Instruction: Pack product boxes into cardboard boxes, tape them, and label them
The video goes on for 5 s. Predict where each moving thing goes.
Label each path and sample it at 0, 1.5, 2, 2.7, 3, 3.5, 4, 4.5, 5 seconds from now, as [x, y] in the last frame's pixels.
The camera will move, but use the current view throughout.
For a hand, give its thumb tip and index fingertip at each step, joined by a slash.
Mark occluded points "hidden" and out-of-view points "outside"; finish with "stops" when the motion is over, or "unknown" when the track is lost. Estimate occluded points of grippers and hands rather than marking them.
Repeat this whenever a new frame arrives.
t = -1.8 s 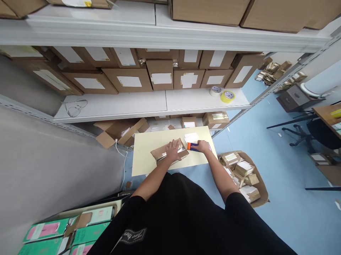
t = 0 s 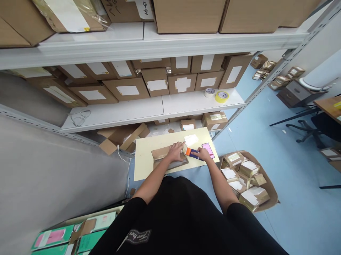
small brown cardboard box: [169, 157] [165, 152] [168, 150] hidden hidden [174, 154] [172, 152] [159, 151] [158, 150]
orange and blue tape dispenser: [192, 152] [160, 149] [188, 147] [152, 149] [141, 152] [168, 151] [191, 151] [154, 148] [155, 147]
left hand: [184, 162]/[185, 142] [156, 148]/[159, 150] [157, 148]/[160, 151] unknown
right hand: [192, 152]/[198, 154] [159, 151]/[167, 146] [188, 147]/[195, 147] [153, 148]/[162, 147] [142, 151]/[150, 149] [170, 151]/[177, 151] [193, 151]/[199, 152] [155, 147]/[163, 145] [156, 147]/[163, 144]

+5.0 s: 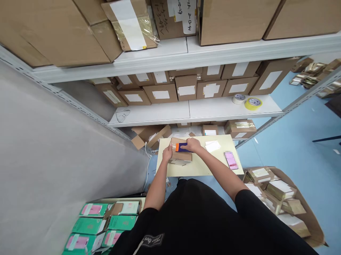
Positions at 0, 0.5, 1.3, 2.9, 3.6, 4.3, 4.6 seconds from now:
orange and blue tape dispenser: [181, 147] [205, 149] [196, 150] hidden [214, 162] stops
left hand: [170, 145]/[172, 148] [172, 148]/[174, 152] [171, 148]/[173, 152] [166, 150]/[168, 154] [170, 149]/[172, 153] [175, 157]/[173, 151] [177, 160]/[175, 155]
right hand: [181, 148]/[187, 145] [205, 148]/[211, 148] [197, 150]/[198, 148] unknown

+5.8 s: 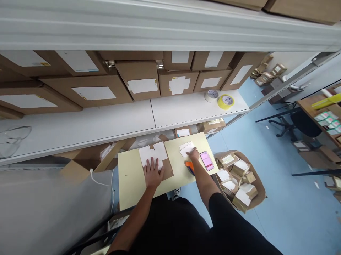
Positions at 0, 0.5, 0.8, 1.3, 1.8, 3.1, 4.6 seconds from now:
white adhesive label: [188, 149] [188, 151] [188, 150] [197, 160] [205, 157] [173, 157] [175, 160]
left hand: [162, 168]/[158, 158] [162, 167]/[157, 158] [161, 168]/[157, 159] [192, 160]/[191, 157] [190, 152]/[188, 146] [177, 170]/[174, 164] [182, 173]/[178, 167]
right hand: [186, 152]/[194, 149] [193, 151]/[193, 152] [194, 151]/[194, 155] [204, 164]/[202, 164] [215, 164]/[212, 162] [186, 175]/[185, 172] [187, 176]/[187, 173]

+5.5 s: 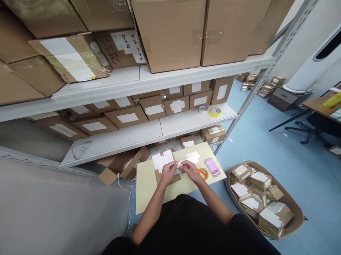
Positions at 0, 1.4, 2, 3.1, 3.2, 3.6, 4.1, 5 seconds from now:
white adhesive label: [178, 166] [141, 160] [111, 181] [149, 173] [152, 174] [161, 174] stops
left hand: [179, 162]/[181, 164] [134, 164]/[139, 166] [94, 195]/[104, 194] [145, 180]/[145, 179] [149, 181]/[146, 182] [158, 181]/[156, 184] [159, 182]/[158, 184] [164, 177]/[162, 170]
right hand: [180, 167]/[181, 167] [182, 166]/[184, 167] [122, 169]/[128, 166] [149, 179]/[153, 181] [152, 180]/[156, 182] [164, 179]/[168, 172] [167, 179]/[168, 174] [175, 177]/[176, 171]

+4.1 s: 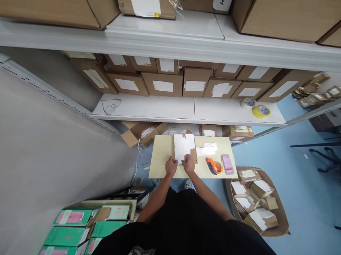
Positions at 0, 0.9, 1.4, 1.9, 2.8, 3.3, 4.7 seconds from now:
small brown cardboard box: [185, 149] [184, 148] [166, 150] [178, 145] [266, 216] [326, 251] [248, 202]
left hand: [176, 160]/[175, 162] [181, 158]/[180, 150] unknown
right hand: [183, 160]/[185, 156] [193, 162]/[194, 156] [174, 160]/[175, 157] [183, 163]/[184, 157] [275, 238]/[270, 229] outside [216, 167]/[218, 161]

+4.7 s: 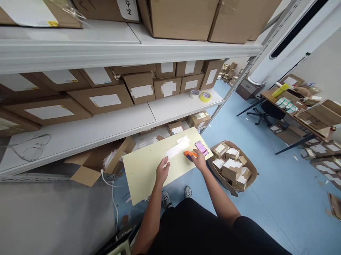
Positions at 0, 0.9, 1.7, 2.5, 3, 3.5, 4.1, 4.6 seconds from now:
orange and blue tape dispenser: [190, 155] [192, 155] [190, 144] [179, 154] [177, 158] [170, 160] [166, 163] [172, 156]
left hand: [170, 161]/[168, 157] [189, 168]/[186, 167] [195, 150]/[194, 144] [169, 174]/[170, 169] [165, 168]/[168, 168] [158, 169]/[160, 167] [149, 172]/[154, 170] [152, 159]/[156, 158]
right hand: [193, 155]/[193, 149] [196, 154]/[196, 153] [202, 156]/[200, 150] [178, 169]/[178, 162] [175, 172]/[176, 165] [168, 173]/[170, 165] [165, 176]/[165, 167] [172, 165]/[172, 157]

